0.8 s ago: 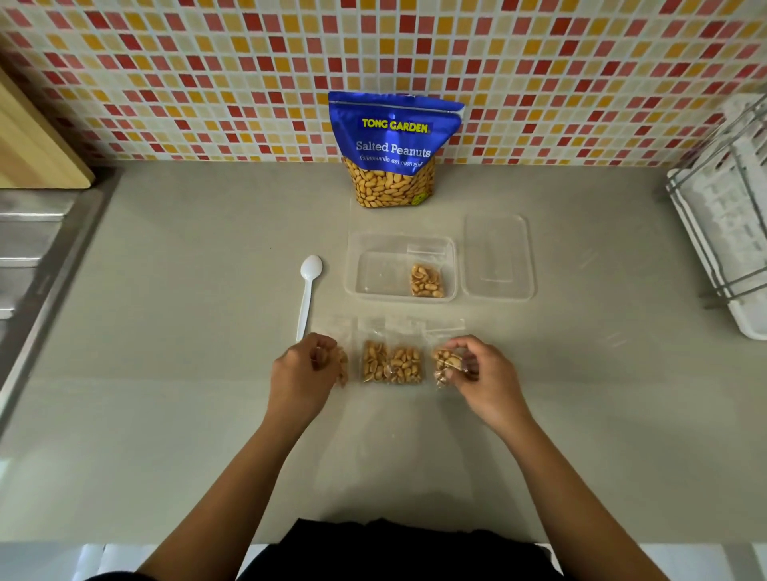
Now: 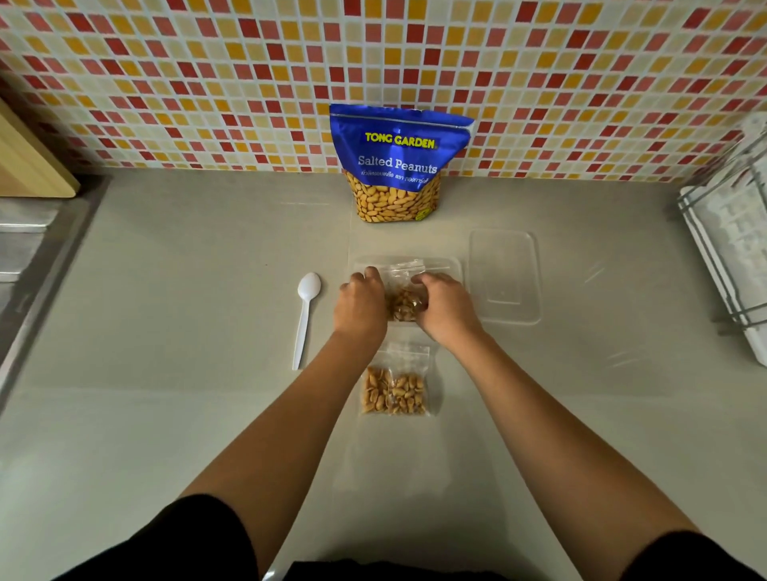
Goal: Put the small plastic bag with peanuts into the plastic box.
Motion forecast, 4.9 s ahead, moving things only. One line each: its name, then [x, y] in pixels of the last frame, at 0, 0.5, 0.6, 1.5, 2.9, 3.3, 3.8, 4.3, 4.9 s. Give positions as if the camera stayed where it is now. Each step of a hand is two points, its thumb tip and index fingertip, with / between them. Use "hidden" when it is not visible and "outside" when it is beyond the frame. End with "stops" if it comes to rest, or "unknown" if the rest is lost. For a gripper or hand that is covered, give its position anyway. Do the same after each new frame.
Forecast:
small clear bag of peanuts: [378, 385] [376, 386] [377, 385] [388, 298] [382, 324] stops
small clear bag of peanuts: [409, 387] [407, 387] [407, 386] [422, 295] [424, 323] stops
clear plastic box: [407, 287] [407, 287] [407, 287] [407, 287] [407, 313] [406, 321] stops
clear plastic lid: [505, 277] [505, 277] [505, 277] [505, 277] [507, 275] [520, 259] [427, 304] [405, 311] [403, 321]
left hand: [363, 292]/[364, 275] [376, 380]/[358, 358] [381, 382]/[359, 359] [369, 289]/[371, 275] [344, 324]/[339, 287] [355, 318]/[335, 286] [364, 276]/[356, 258] [336, 315]/[339, 300] [351, 274]/[328, 257]
right hand: [421, 307]/[412, 276] [406, 397]/[429, 359] [401, 397]/[430, 355] [426, 300]/[427, 276] [478, 307]/[528, 286] [537, 285]/[574, 265] [485, 254]/[488, 245] [453, 295]/[455, 283] [477, 266]/[487, 247]

